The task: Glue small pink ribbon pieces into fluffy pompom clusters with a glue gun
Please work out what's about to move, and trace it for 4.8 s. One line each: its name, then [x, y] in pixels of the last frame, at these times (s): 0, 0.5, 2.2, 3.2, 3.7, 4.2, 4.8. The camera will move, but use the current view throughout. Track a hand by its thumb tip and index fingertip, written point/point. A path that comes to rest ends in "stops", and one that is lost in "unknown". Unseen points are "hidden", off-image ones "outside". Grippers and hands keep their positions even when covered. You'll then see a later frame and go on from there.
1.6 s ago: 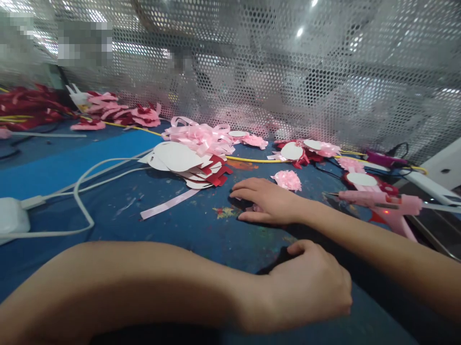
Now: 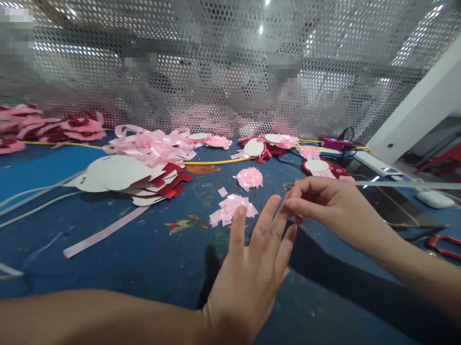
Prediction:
right hand: [282, 203]/[290, 211] [280, 211]/[289, 219] [271, 221]/[271, 236] [268, 265]/[269, 270] [274, 268]/[276, 274] [272, 240]/[281, 251] [224, 189]/[229, 195]

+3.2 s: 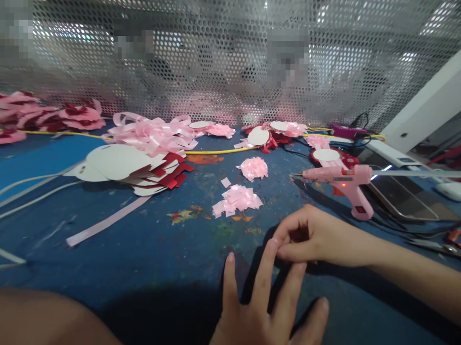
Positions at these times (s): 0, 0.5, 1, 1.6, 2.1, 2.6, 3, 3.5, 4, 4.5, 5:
small pink ribbon piece: [225, 182] [225, 182] [225, 182] [225, 182] [225, 182] [223, 185] [285, 200] [314, 230] [315, 235] [313, 237] [306, 229]
left hand: [292, 323]/[325, 307] [297, 328]/[324, 306] [299, 329]/[323, 305] [309, 328]/[324, 304] [315, 338]/[325, 308] outside/[325, 310] [322, 338]/[329, 301] [316, 237]/[301, 214] [320, 241]/[304, 215] [319, 237]/[301, 212] [309, 229]/[294, 207]
right hand: [274, 257]/[273, 262] [279, 260]/[281, 266] [277, 232]/[287, 243] [226, 178]/[232, 185] [222, 177]/[223, 180] [223, 178]/[224, 181] [287, 197]/[290, 197] [324, 229]/[326, 229] [324, 232]/[328, 240] [331, 229]/[336, 238] [341, 199]/[366, 206]

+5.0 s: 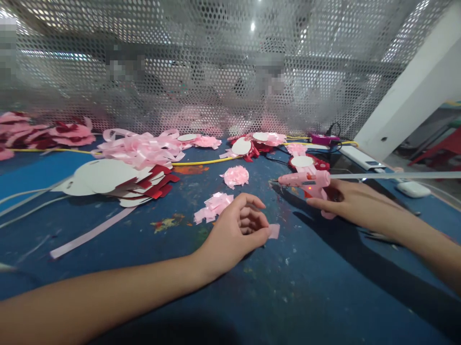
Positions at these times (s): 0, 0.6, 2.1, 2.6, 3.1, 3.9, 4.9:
small pink ribbon piece: [274, 231] [272, 222] [265, 191] [262, 192] [267, 193] [270, 206] [271, 205]
left hand: [274, 230]/[263, 211] [274, 223]/[261, 204] [264, 190]/[252, 179] [265, 191]/[253, 179] [266, 193]/[253, 179] [271, 208]/[259, 190] [270, 208]/[261, 196]
right hand: [309, 202]/[331, 208] [304, 194]/[301, 196] unknown

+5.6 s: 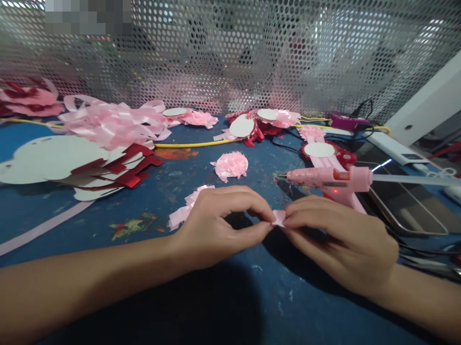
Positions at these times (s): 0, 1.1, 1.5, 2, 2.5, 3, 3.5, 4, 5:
small pink ribbon piece: [279, 218] [275, 229] [273, 229] [271, 230] [269, 231] [276, 228] hidden hidden hidden
left hand: [270, 220]/[277, 228] [260, 227]/[268, 223] [261, 230]/[271, 233] [275, 247]/[272, 263] [257, 227]/[266, 224] [268, 235]/[287, 209] [279, 256]/[299, 233] [225, 163]/[225, 156] [229, 209]/[230, 203]
right hand: [289, 224]/[281, 231] [282, 228]/[298, 228] [281, 236]/[291, 259] [288, 265]/[285, 277] [282, 232]/[275, 225] [286, 225]/[281, 227] [288, 231]/[289, 238] [276, 253]/[286, 265] [265, 262]/[260, 261]

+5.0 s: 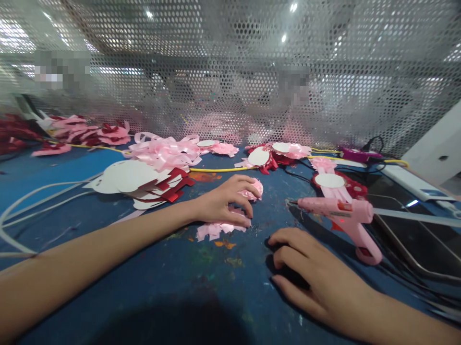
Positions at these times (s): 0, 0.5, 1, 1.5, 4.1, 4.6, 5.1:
left hand: [248, 226]/[249, 221] [248, 201]/[243, 201] [245, 191]/[237, 187] [250, 227]/[249, 220] [275, 223]/[261, 205] stops

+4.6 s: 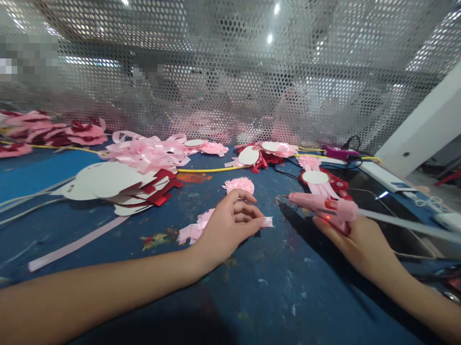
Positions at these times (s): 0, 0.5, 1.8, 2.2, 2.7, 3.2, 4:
small pink ribbon piece: [267, 221] [266, 222] [278, 237] [278, 237] [278, 241] [279, 245] [279, 252]
left hand: [269, 221]/[253, 205] [267, 222]/[252, 207] [272, 236]/[266, 222] [272, 237]/[267, 221] [273, 243]/[271, 226] [275, 243]/[274, 229] [270, 254]/[278, 253]
right hand: [314, 215]/[311, 210] [338, 268]/[357, 269] [288, 238]/[283, 244] [288, 239]/[284, 245] [288, 241]/[284, 246] [285, 250]/[285, 255] [280, 255]/[282, 254]

